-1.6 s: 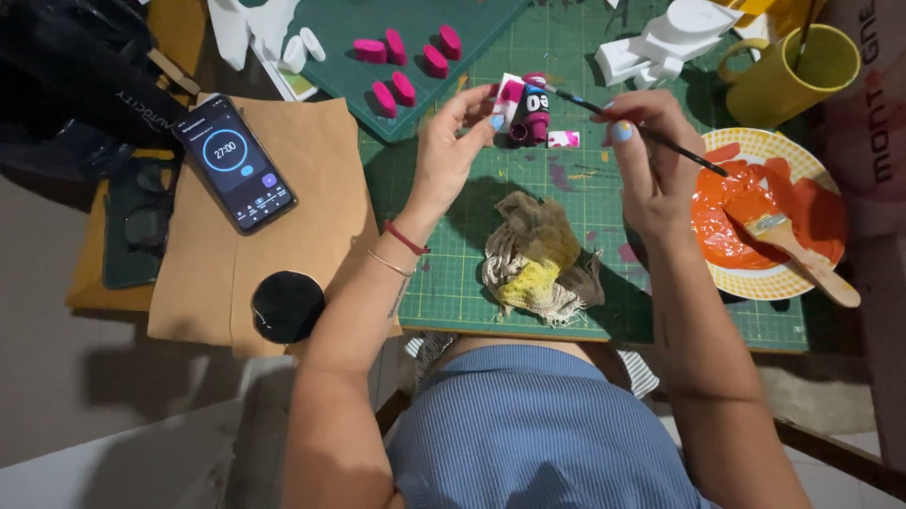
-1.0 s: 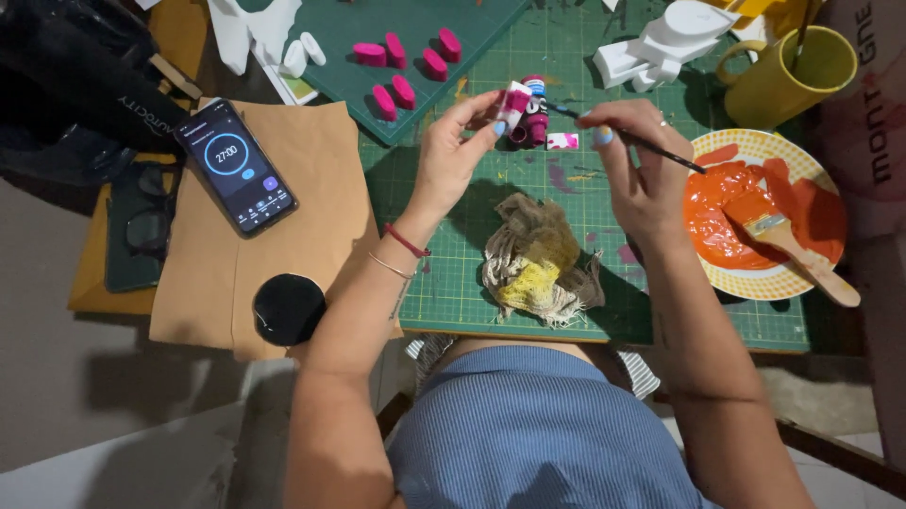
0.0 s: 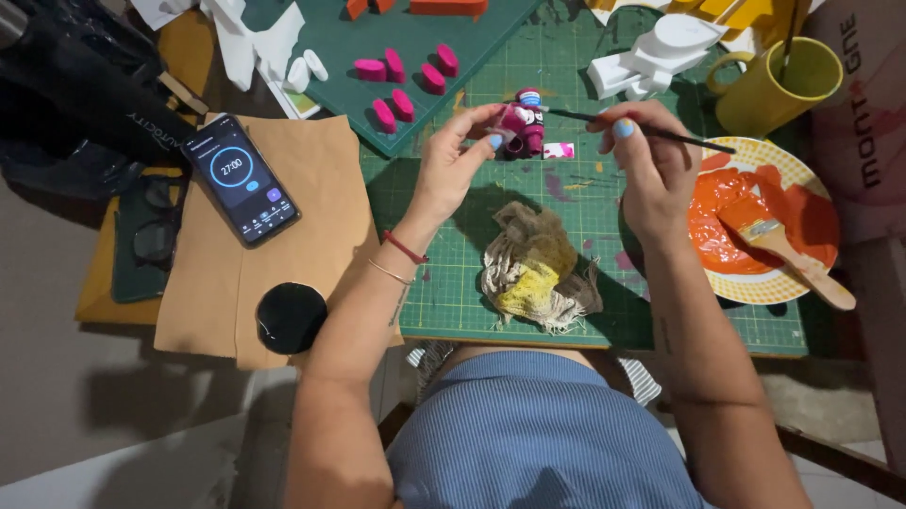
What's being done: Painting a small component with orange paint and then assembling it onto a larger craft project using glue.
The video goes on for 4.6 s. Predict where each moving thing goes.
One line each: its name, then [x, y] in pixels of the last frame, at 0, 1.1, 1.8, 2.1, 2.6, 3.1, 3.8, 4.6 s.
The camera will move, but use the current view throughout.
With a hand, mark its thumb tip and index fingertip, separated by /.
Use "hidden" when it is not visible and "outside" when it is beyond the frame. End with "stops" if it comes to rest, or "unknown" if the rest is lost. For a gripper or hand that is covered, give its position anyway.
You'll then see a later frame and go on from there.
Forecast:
thin black paintbrush: [634, 129] [646, 128] [653, 131] [650, 129] [646, 130] [649, 126] [653, 135] [652, 133]
right hand: [622, 118]/[603, 114] [654, 120]/[630, 117] [641, 121]/[618, 123] [648, 116]/[621, 120] [642, 115]/[618, 121] [650, 113]/[623, 117] [646, 123]/[617, 124] [656, 120]/[626, 128]

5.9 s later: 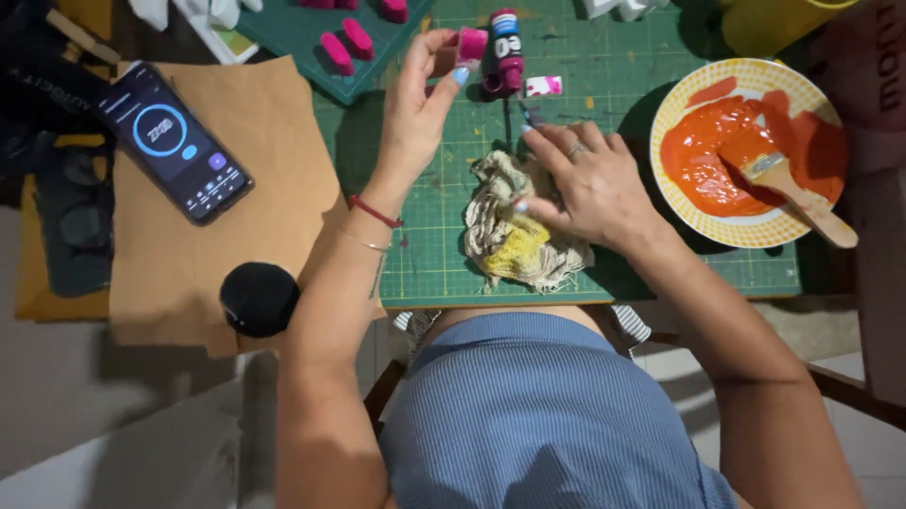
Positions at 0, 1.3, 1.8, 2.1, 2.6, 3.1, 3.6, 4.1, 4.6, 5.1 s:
thin black paintbrush: [532, 130] [531, 147] [531, 147] [531, 147] [531, 147] [549, 141] [617, 126] [622, 97] [606, 102] [627, 96]
left hand: [465, 74]/[460, 40] [456, 69]/[455, 35] [457, 72]/[453, 35] [457, 73]/[453, 35] [459, 71]/[455, 38] [460, 77]/[459, 40] [454, 74]/[453, 37] [441, 52]/[446, 38] [451, 49]/[450, 46] [450, 52]/[449, 45]

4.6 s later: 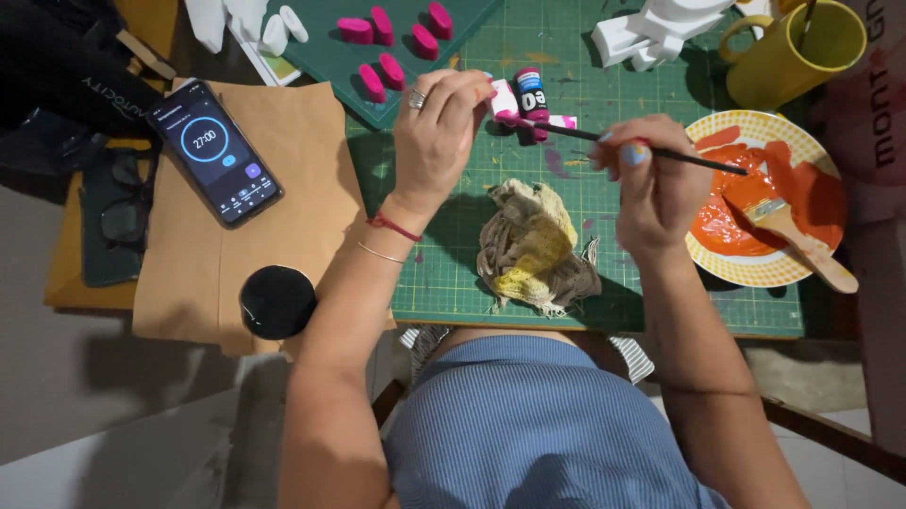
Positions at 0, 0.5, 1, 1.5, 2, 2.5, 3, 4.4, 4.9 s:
small pink and white craft piece: [503, 102] [502, 101] [502, 103] [508, 104] [512, 107] [487, 80] [495, 70] [480, 67] [479, 72]
thin black paintbrush: [630, 144] [649, 140] [662, 132] [660, 129] [652, 131] [658, 122] [585, 145] hidden hidden
left hand: [487, 89]/[487, 87] [485, 92]/[485, 86] [485, 97]/[488, 85] [473, 96]/[493, 88] [479, 98]/[497, 90] [481, 106]/[482, 69] [489, 100]/[485, 64] [480, 92]/[472, 59] [477, 93]/[473, 68]
right hand: [643, 143]/[618, 141] [659, 139]/[633, 136] [673, 127]/[643, 124] [674, 127]/[643, 123] [667, 129]/[637, 125] [674, 119]/[643, 115] [593, 154]/[576, 142] unknown

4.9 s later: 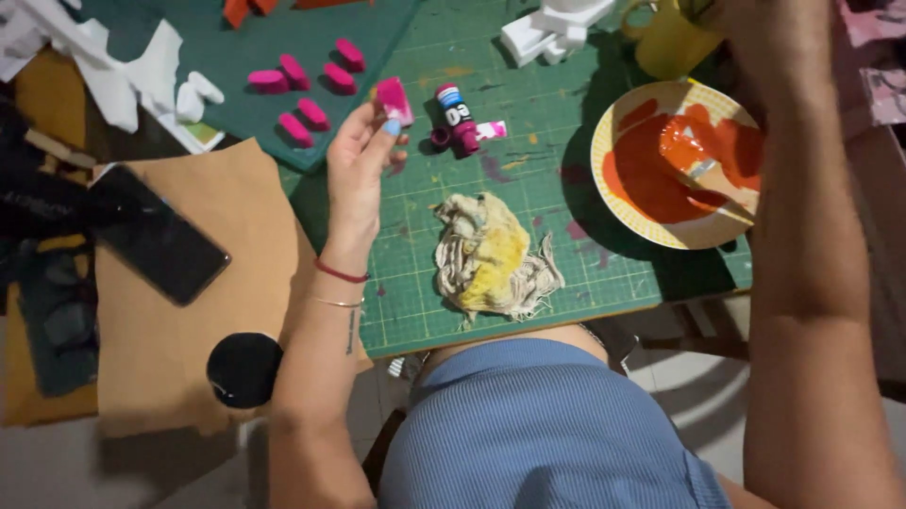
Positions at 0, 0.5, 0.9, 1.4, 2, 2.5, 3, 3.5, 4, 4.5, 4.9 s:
small pink and white craft piece: [394, 102] [398, 97] [400, 100] [404, 100] [419, 106] [459, 97] [460, 98] [451, 96] [430, 101] [433, 130] [433, 136]
thin black paintbrush: hidden hidden [519, 122] [515, 118] [507, 156] [498, 195] [518, 178] [554, 175] [582, 108] [577, 125] [563, 134]
left hand: [396, 122]/[387, 99] [398, 124]/[394, 93] [399, 127]/[397, 99] [404, 129]/[400, 102] [419, 126]/[416, 111] [451, 118]/[449, 109] [451, 118]/[449, 107] [441, 116]/[442, 107] [412, 128]/[409, 93] [424, 126]/[419, 116] [423, 127]/[419, 124]

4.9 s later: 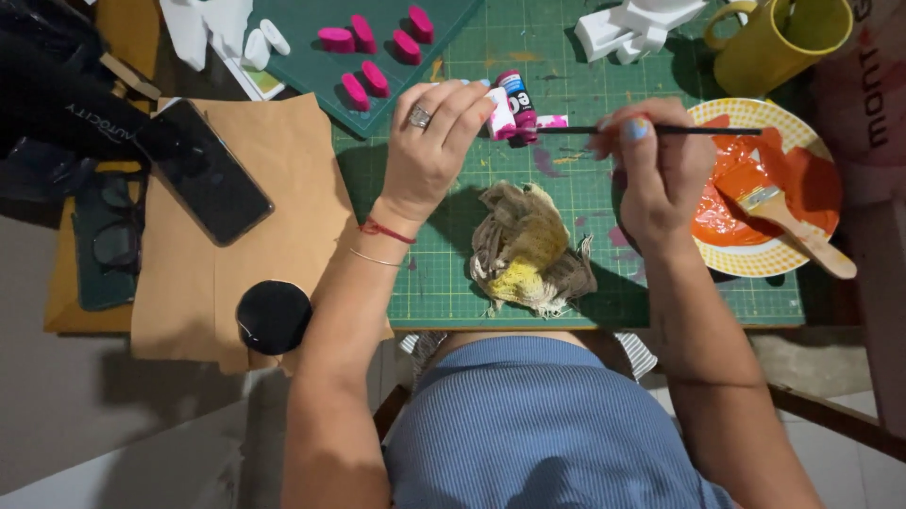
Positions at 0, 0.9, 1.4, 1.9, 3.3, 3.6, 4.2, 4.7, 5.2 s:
small pink and white craft piece: [500, 115] [501, 120] [505, 124] [509, 130] [511, 126] [507, 128] [513, 141] stops
thin black paintbrush: [637, 130] [648, 139] [657, 125] [655, 123] [667, 130] [672, 115] [661, 109] stops
left hand: [491, 105]/[489, 100] [494, 106]/[494, 102] [492, 109]/[499, 107] [494, 115]/[504, 110] [494, 114]/[498, 111] [501, 117]/[501, 111] [501, 120]/[507, 124] stops
right hand: [642, 120]/[615, 124] [648, 130]/[616, 135] [659, 116]/[630, 121] [655, 116]/[624, 119] [671, 118]/[637, 129] [694, 99]/[660, 114] [685, 92]/[654, 105] stops

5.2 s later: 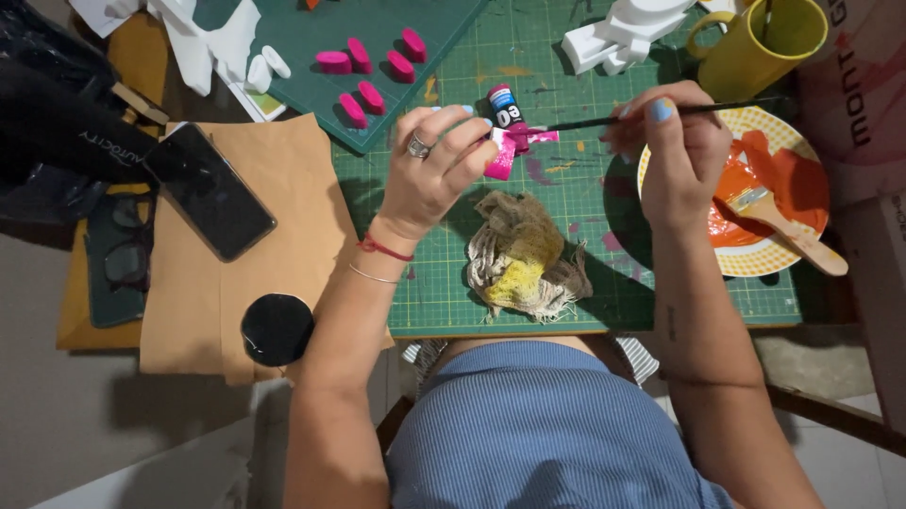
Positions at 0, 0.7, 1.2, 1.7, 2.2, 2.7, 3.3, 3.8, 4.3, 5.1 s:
small pink and white craft piece: [500, 156] [494, 141] [484, 127] [494, 114] stops
thin black paintbrush: [644, 116] [632, 127] [612, 132] [612, 128] [611, 135] [578, 169] [593, 158] [590, 163] stops
left hand: [485, 129]/[493, 141] [488, 143]/[480, 115] [486, 134]/[483, 111] [486, 148]/[485, 88] [488, 141]/[472, 109] [474, 132]/[465, 106] stops
right hand: [662, 101]/[631, 114] [639, 116]/[612, 122] [613, 119]/[585, 126] [617, 120]/[595, 120] [614, 125]/[587, 127] [574, 162]/[555, 161] [586, 151]/[565, 153] [581, 157]/[561, 153] stops

